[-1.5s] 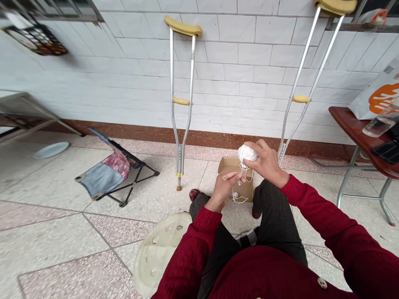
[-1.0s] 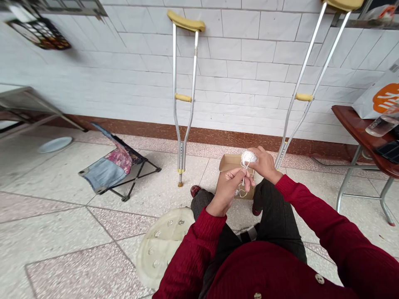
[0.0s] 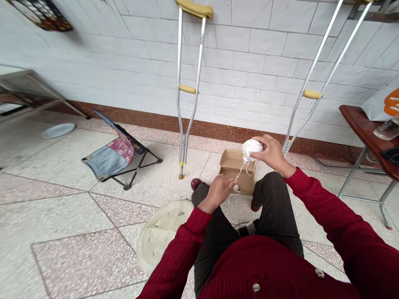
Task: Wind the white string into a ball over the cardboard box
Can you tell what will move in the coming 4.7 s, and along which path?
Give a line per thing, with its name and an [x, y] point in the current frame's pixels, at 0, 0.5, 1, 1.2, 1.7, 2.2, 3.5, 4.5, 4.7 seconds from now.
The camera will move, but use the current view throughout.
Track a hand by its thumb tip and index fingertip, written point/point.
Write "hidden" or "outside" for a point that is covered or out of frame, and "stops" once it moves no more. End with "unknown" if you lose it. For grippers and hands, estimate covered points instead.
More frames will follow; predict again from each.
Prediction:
large ball of white string: [252, 149] [264, 144] [261, 144] [254, 146] [255, 146] [253, 150] [248, 188] [252, 165] [256, 148]
left hand: [240, 181]/[236, 190] [243, 184]/[246, 186] [231, 176]/[235, 181] [237, 170]/[238, 163] [247, 173]/[249, 181] [234, 175]/[238, 183] [246, 162]/[242, 168] [246, 166]/[245, 172] [246, 171]/[245, 180]
right hand: [251, 153]/[251, 140] [260, 147]/[263, 138] [259, 149]/[261, 137] [253, 151]/[253, 135] [255, 151]/[253, 137] [252, 154]/[250, 142] [251, 193]/[248, 179] [253, 167]/[255, 163] [260, 147]/[258, 146]

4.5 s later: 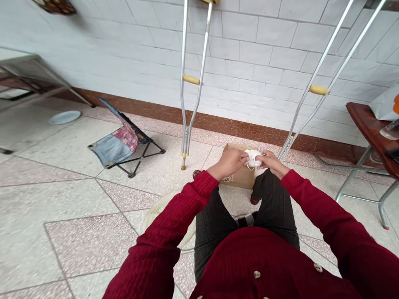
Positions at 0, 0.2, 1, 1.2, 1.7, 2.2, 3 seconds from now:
large ball of white string: [253, 159] [258, 141] [253, 166] [255, 147] [254, 186] [251, 149] [250, 181]
left hand: [247, 158]/[246, 165] [246, 164]/[245, 172] [248, 158]/[243, 164] [250, 162]/[247, 170] [243, 157]/[240, 164] [249, 163]/[248, 172] [237, 162]/[238, 164]
right hand: [254, 160]/[256, 157] [262, 141]/[260, 140] [253, 168]/[256, 161] [255, 146]/[259, 145] [256, 183]/[255, 177] [252, 148]/[253, 140] [253, 177]/[245, 172]

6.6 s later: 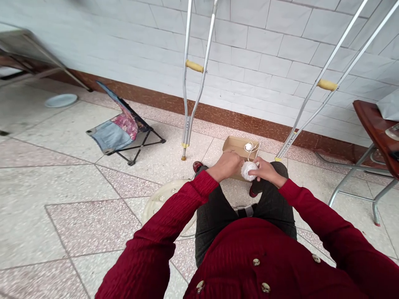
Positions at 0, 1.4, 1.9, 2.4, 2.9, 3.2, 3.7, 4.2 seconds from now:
large ball of white string: [249, 171] [255, 144] [252, 156] [258, 140] [258, 153] [255, 168] [254, 146] [252, 148]
right hand: [248, 173]/[252, 166] [258, 144]/[263, 141] [257, 152]/[253, 150] [259, 139]/[264, 139] [263, 152]/[260, 151] [257, 169]/[256, 162] [253, 147]/[261, 141] [259, 145]/[255, 146]

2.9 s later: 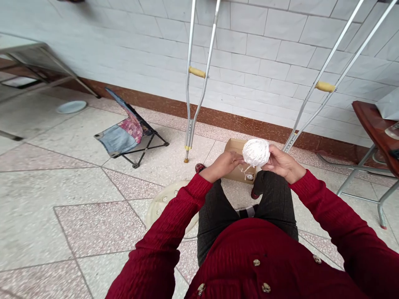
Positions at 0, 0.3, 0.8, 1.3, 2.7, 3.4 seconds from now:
large ball of white string: [256, 152] [254, 166] [253, 146] [251, 147] [251, 152] [255, 138]
left hand: [242, 160]/[245, 165] [244, 155]/[241, 161] [250, 159]/[251, 165] [248, 159]/[249, 164] [245, 153]/[243, 161] [245, 168]/[247, 174]
right hand: [262, 150]/[259, 150] [256, 168]/[256, 161] [252, 147]/[260, 141] [257, 144]/[253, 145] [249, 156]/[255, 149] [259, 138]/[259, 138]

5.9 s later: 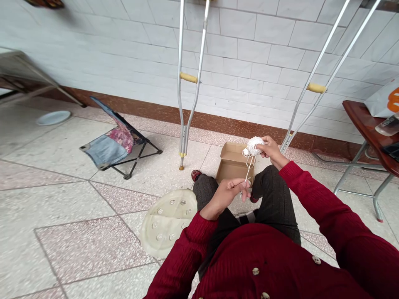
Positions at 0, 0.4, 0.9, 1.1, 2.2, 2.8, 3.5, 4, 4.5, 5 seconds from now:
large ball of white string: hidden [246, 176] [250, 166] [248, 157] [253, 168] [253, 174] [251, 171] [244, 143] [245, 100] [245, 162]
left hand: [249, 183]/[251, 191] [241, 177]/[242, 182] [246, 168]/[245, 175] [245, 177]/[246, 185] [241, 178]/[239, 188] [240, 178]/[240, 183] [235, 153]/[236, 158] [238, 150]/[237, 158] [235, 141]/[238, 148] [236, 151]/[235, 156]

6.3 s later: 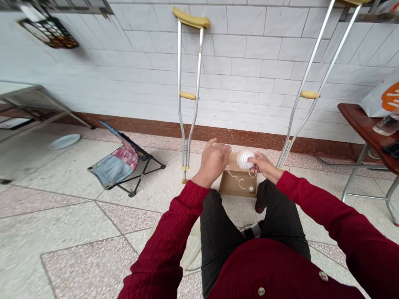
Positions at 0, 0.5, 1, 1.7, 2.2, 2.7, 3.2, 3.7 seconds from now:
large ball of white string: [246, 160] [243, 178] [251, 153] [242, 179] [245, 162] [243, 147] [242, 146] [247, 150]
left hand: [230, 151]/[231, 157] [237, 166]/[239, 168] [246, 170]/[246, 179] [236, 165]/[237, 171] [241, 174]/[241, 180] [240, 171]/[243, 174] [242, 176]/[244, 185] [240, 191]/[242, 201]
right hand: [246, 161]/[250, 157] [248, 175]/[245, 169] [250, 152]/[256, 150] [244, 185]/[245, 175] [245, 168]/[246, 154] [243, 149]/[246, 141] [243, 144]/[243, 146] [248, 148]/[252, 148]

